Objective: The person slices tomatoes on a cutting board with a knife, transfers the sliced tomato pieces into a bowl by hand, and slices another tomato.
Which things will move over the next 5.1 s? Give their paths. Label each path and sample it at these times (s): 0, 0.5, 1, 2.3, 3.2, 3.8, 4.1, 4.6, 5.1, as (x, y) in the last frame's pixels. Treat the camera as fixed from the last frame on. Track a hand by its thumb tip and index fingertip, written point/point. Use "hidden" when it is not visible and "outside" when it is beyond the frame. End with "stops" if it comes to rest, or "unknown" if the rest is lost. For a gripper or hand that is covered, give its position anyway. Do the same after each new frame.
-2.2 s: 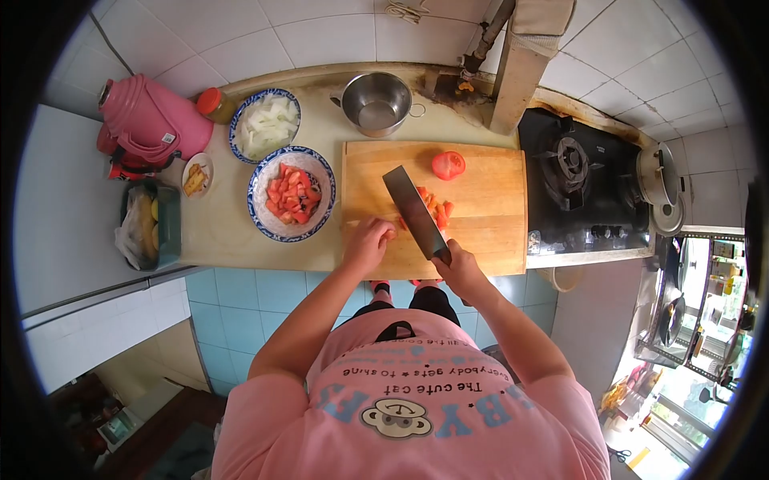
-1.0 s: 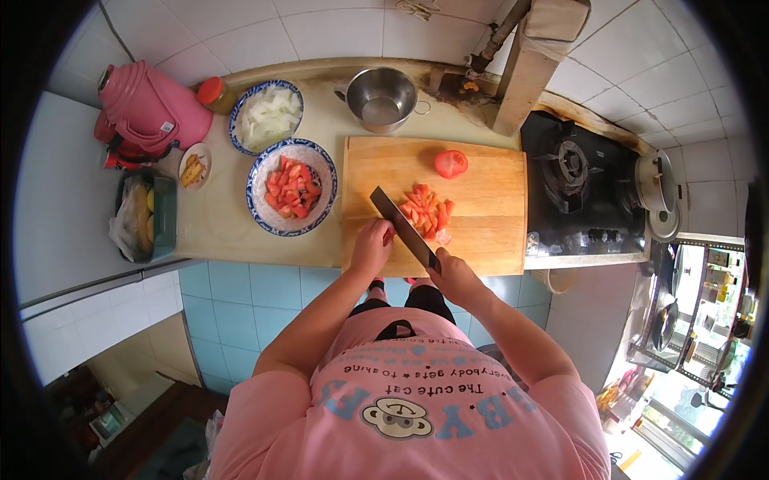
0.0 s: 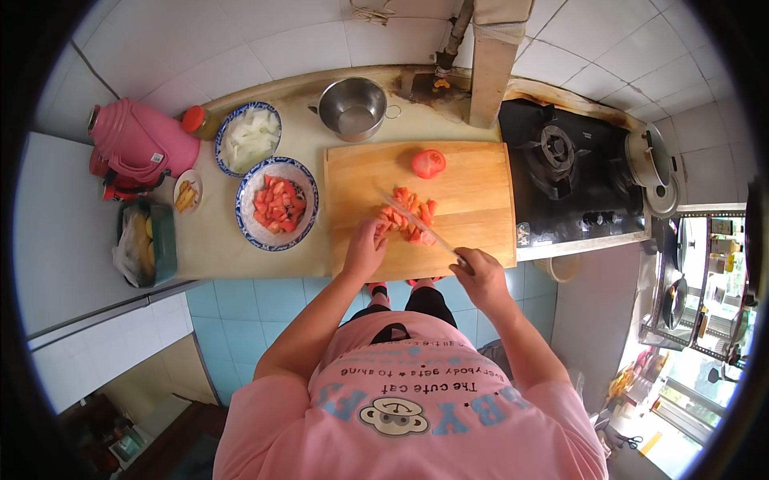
steel cleaver: (417, 222) (467, 235) (443, 228) (295, 214) (399, 197) (475, 210) (429, 226) (412, 231) (390, 207)
pile of chopped tomato pieces: (410, 215) (418, 216) (420, 215) (272, 198) (264, 201) hidden hidden hidden hidden
red tomato: (428, 163) (428, 163) (428, 163) (428, 163) (428, 163) (418, 184) (394, 228) (403, 231) (402, 231)
left hand: (387, 243)/(381, 222) (415, 241)/(418, 193) (431, 238)/(422, 195) (292, 200)/(267, 186) (309, 173)/(315, 169) (422, 195)/(415, 167) (407, 236)/(386, 222) (420, 238)/(403, 226) (417, 236)/(392, 225)
right hand: (453, 268)/(457, 259) (476, 269)/(475, 276) (444, 263)/(446, 270) (309, 264)/(323, 254) (410, 261)/(420, 253) (474, 269)/(482, 261) (455, 278)/(461, 262) (448, 272)/(453, 264) (426, 245)/(432, 239)

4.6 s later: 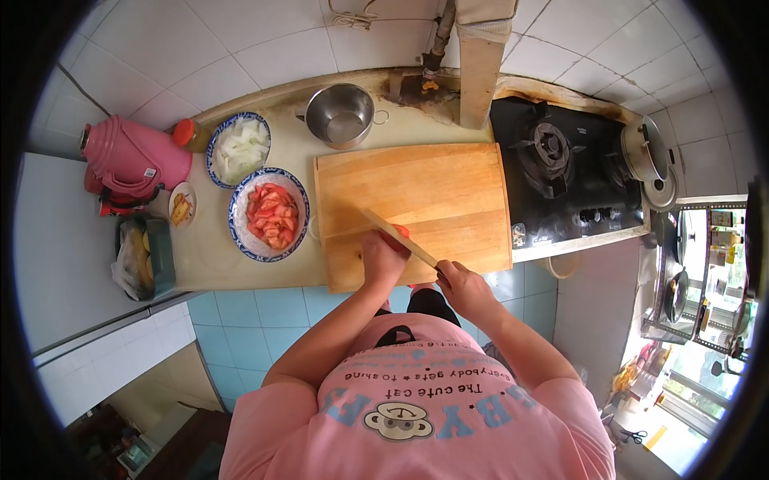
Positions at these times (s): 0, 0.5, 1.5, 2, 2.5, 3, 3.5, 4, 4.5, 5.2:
steel cleaver: (402, 239) (380, 215) (378, 225) (384, 203) (396, 223) (382, 207) (383, 198) (387, 220) (376, 206) (388, 222)
red tomato: (395, 238) (394, 238) (385, 234) (388, 239) (391, 234) (390, 230) (378, 235) (376, 230) (378, 226) (376, 234)
left hand: (412, 244)/(395, 233) (408, 243)/(383, 233) (396, 246)/(382, 228) (397, 251)/(376, 232) (399, 244)/(379, 226) (400, 240)/(380, 226) (384, 244)/(369, 223) (376, 226)/(370, 221) (378, 228)/(372, 222) (381, 236)/(371, 231)
right hand: (439, 279)/(444, 271) (417, 252)/(424, 246) (424, 256)/(430, 252) (414, 247)/(422, 239) (431, 266)/(440, 260) (414, 250)/(422, 245) (409, 244)/(417, 236) (424, 264)/(433, 257) (410, 248)/(417, 239) (422, 268)/(431, 259)

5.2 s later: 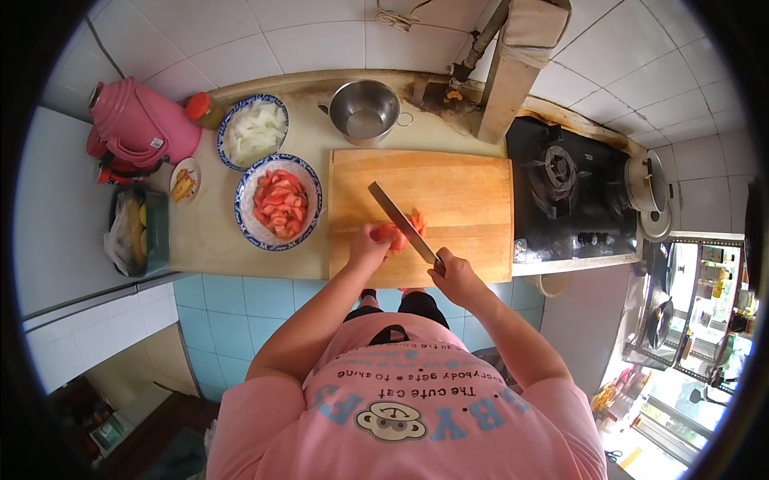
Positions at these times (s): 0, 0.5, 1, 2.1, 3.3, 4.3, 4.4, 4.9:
steel cleaver: (402, 223) (393, 215) (393, 201) (384, 212) (391, 217) (407, 226) (407, 228) (395, 219)
right hand: (432, 272)/(442, 265) (423, 260)/(431, 254) (415, 247)/(423, 240) (413, 255)/(421, 249) (416, 263)/(425, 256) (435, 273)/(445, 268) (436, 275)/(446, 269) (420, 264)/(429, 257)

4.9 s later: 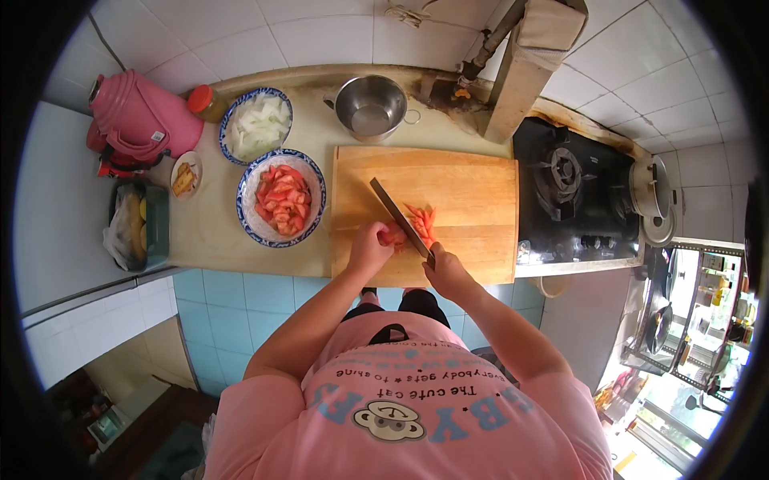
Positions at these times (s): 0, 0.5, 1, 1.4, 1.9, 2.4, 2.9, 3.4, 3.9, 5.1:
steel cleaver: (400, 218) (409, 218) (400, 223) (391, 205) (406, 233) (405, 244) (403, 241) (397, 218) (402, 232) (407, 217)
left hand: (391, 243)/(385, 232) (384, 240)/(386, 229) (385, 236)/(388, 226) (385, 245)/(385, 237) (395, 241)/(385, 237) (409, 237)/(400, 233) (403, 240)/(396, 236) (395, 249)/(386, 242) (397, 240)/(386, 240) (390, 242)/(384, 232)
right hand: (425, 264)/(434, 257) (436, 267)/(446, 260) (430, 268)/(439, 261) (416, 252)/(423, 244) (440, 280)/(449, 273) (444, 282)/(449, 279) (440, 276)/(446, 271) (425, 259)/(432, 253) (432, 280)/(441, 273) (425, 263)/(434, 256)

